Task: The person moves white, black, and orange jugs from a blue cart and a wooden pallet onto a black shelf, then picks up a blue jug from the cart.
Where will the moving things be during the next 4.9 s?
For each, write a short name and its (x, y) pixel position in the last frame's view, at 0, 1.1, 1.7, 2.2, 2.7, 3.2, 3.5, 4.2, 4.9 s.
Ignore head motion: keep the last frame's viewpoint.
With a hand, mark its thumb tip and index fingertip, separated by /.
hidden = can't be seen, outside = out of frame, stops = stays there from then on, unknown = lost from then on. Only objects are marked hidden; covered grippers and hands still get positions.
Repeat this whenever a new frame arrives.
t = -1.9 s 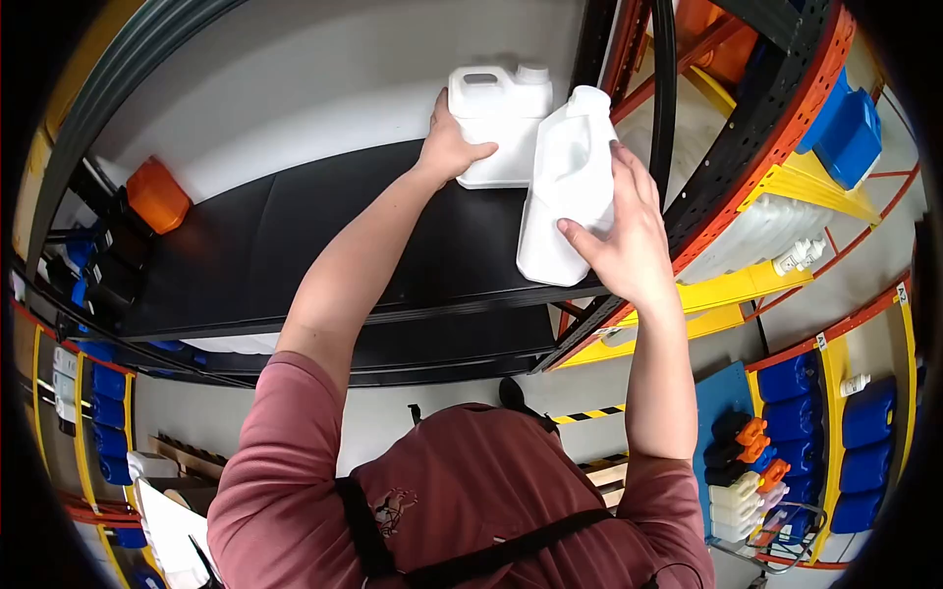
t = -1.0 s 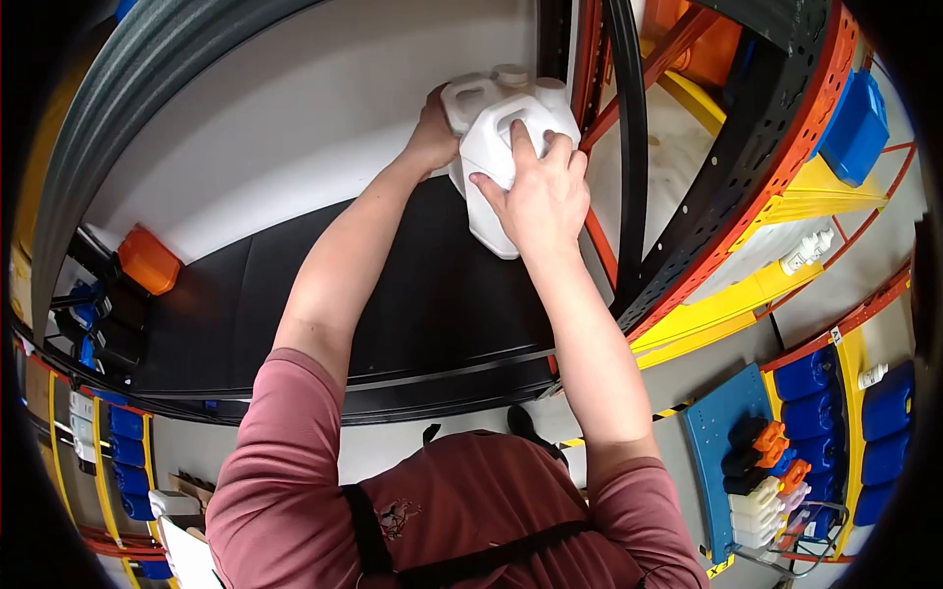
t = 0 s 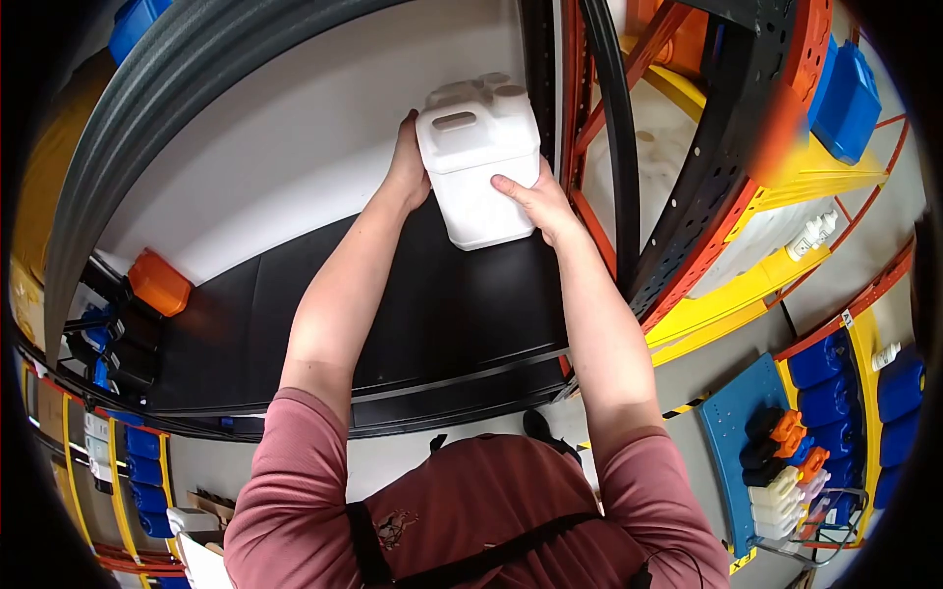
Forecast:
black plastic jug: hidden (763, 421) (763, 421) (763, 421) (763, 421) (764, 422) (757, 427) (760, 423) (751, 362)
black plastic jug: hidden (765, 472) (765, 472) (765, 472) (765, 472) (765, 471) (764, 468) (788, 474) (809, 363)
left hand: (417, 112)/(457, 116) (614, 432)/(614, 429) (728, 378)/(720, 380) (764, 352)/(757, 354) (776, 407)/(770, 406) (777, 426)/(773, 416) (767, 424)/(770, 418) (774, 414)/(769, 411) (769, 368)/(762, 360)
right hand: (490, 180)/(521, 148) (686, 480)/(698, 456) (769, 473)/(778, 467) (805, 460)/(808, 465) (786, 477)/(788, 479) (770, 471)/(770, 477) (769, 466)/(766, 474) (799, 474)/(795, 481) (829, 371)/(829, 375)

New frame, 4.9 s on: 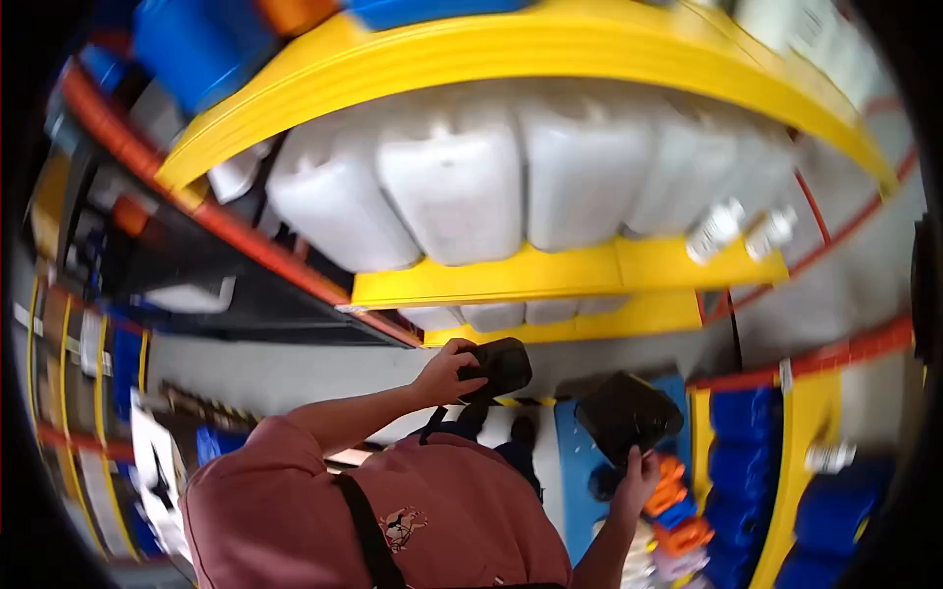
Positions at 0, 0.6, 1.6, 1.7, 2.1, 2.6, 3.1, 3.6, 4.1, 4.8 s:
black plastic jug: (495, 368) (322, 416) (132, 342) (129, 338) (112, 337) (95, 317) (83, 301) (86, 291) (88, 286) (91, 272)
black plastic jug: (626, 417) (368, 345) (166, 251) (164, 246) (160, 233) (149, 216) (116, 254) stops
square orange jug: hidden hidden (130, 214) (130, 214) (130, 214) (130, 214) (130, 214) (130, 214) (132, 212) (151, 190)
left hand: (482, 384)/(475, 368) (307, 427)/(301, 427) (131, 373)/(129, 374) (129, 367)/(127, 369) (116, 352)/(114, 354) (100, 327)/(98, 328) (89, 305)/(88, 306) (95, 293)/(93, 293) (98, 289)/(96, 289) (104, 275)/(98, 270)
right hand: (634, 447)/(632, 454) (365, 355)/(368, 351) (148, 253)/(152, 241) (144, 249)/(149, 237) (136, 218)/(138, 218) (126, 201)/(131, 192) (103, 251)/(102, 242) (96, 247)/(97, 241) (120, 205)/(123, 197) (129, 184)/(130, 177)

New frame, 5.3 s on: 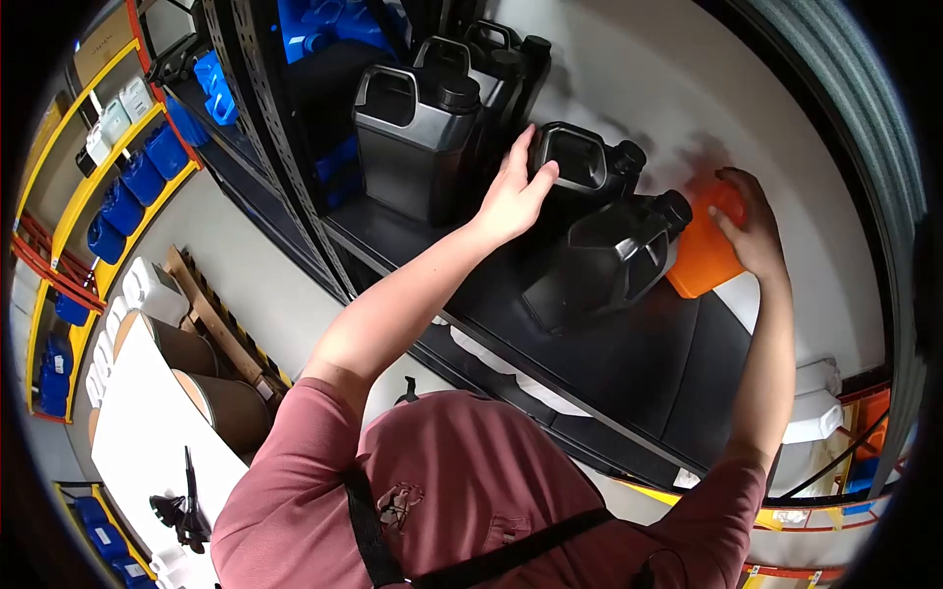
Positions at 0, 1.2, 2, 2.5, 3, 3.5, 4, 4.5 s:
black plastic jug: (584, 174) (597, 109) stops
black plastic jug: (606, 264) (580, 142) (551, 143) stops
left hand: (554, 168)/(525, 126) (524, 181)/(526, 117) (599, 344)/(624, 296) (622, 482)/(627, 480) (624, 535)/(621, 533) (676, 553)/(672, 550) (701, 550)/(699, 546) (720, 546)/(718, 542)
right hand: (717, 208)/(732, 172) (559, 190)/(611, 146) (590, 303)/(658, 240) (644, 524)/(677, 510) outside outside outside outside

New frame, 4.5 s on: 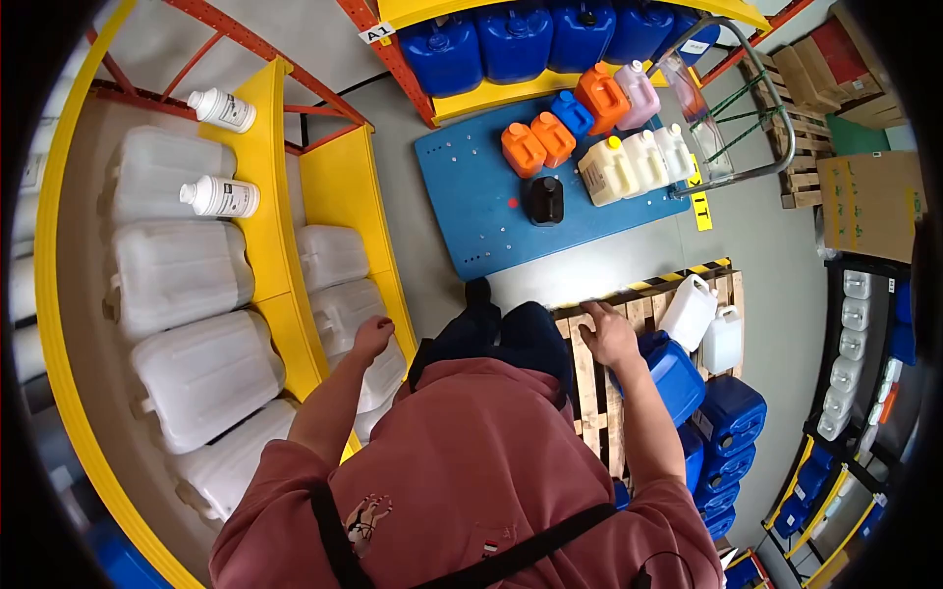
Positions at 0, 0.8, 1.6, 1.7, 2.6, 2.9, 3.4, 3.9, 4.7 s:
black plastic jug: (544, 200) (546, 201) (458, 262) (432, 303) (382, 560) outside outside outside outside
left hand: (391, 326)/(389, 322) (455, 343)/(449, 346) (476, 324)/(418, 291) (451, 351)/(383, 324) outside outside outside outside outside
right hand: (584, 326)/(587, 304) (554, 200)/(543, 199) (478, 257)/(471, 256) (445, 304)/(434, 300) (403, 567)/(358, 569) outside outside outside outside

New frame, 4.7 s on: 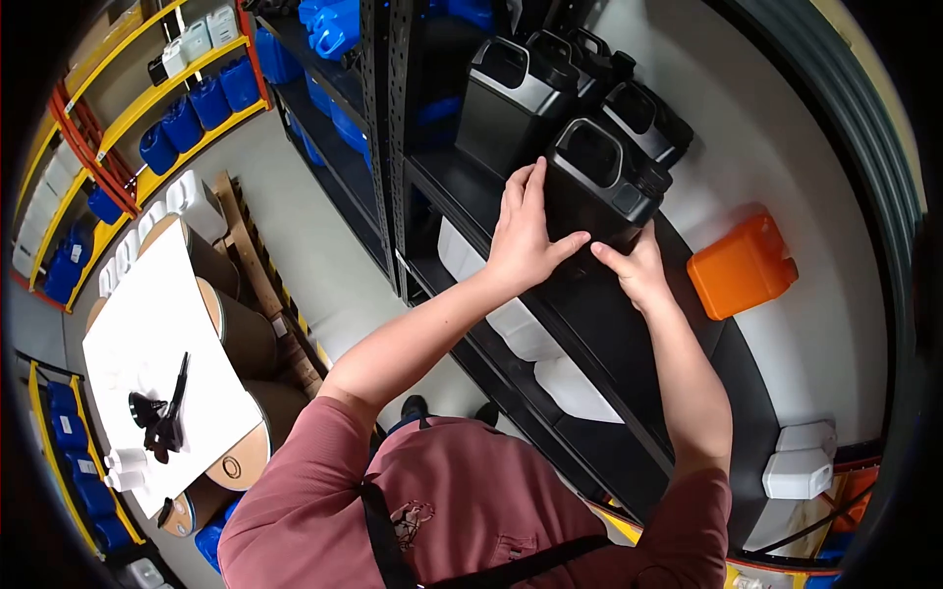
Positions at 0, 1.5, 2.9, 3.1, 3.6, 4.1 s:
left hand: (582, 235)/(541, 158) (519, 336)/(528, 314) (621, 559)/(619, 556) (636, 585)/(633, 581) (654, 587)/(653, 582) (666, 585)/(662, 579)
right hand: (593, 244)/(621, 211) (617, 365)/(659, 323) outside outside outside outside

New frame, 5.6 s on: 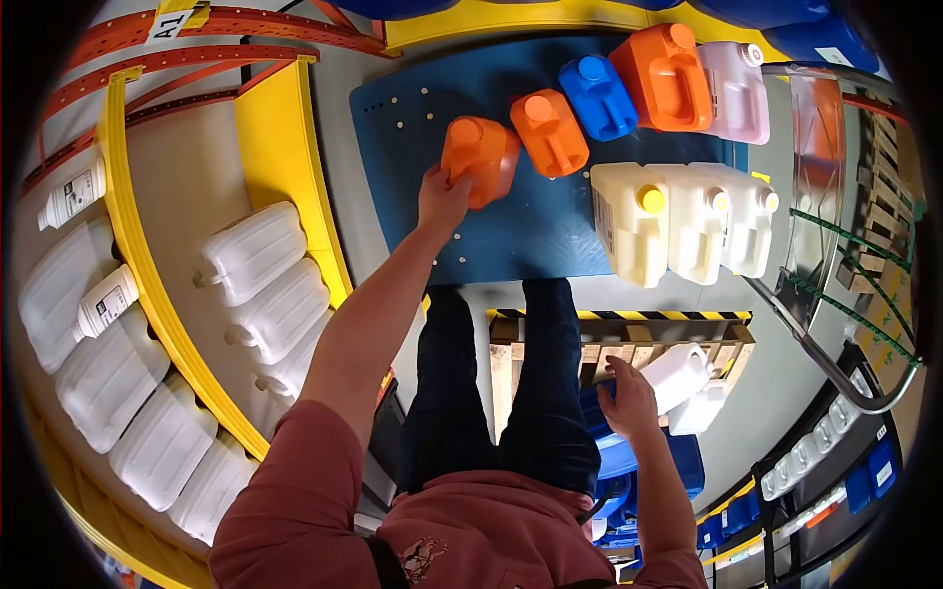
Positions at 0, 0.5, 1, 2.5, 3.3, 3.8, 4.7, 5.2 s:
small orange jug: (479, 161) (418, 272) (396, 304) (265, 509) outside outside outside outside
small orange jug: (550, 133) (550, 133) (550, 133) (229, 432) (315, 574) outside outside outside
left hand: (470, 174)/(457, 171) (350, 282)/(363, 270) (325, 306)/(336, 291) (278, 533)/(272, 528) outside outside outside outside
right hand: (604, 388)/(612, 360) (507, 313)/(534, 222) (485, 267)/(494, 227) (247, 511)/(223, 500) outside outside outside outside

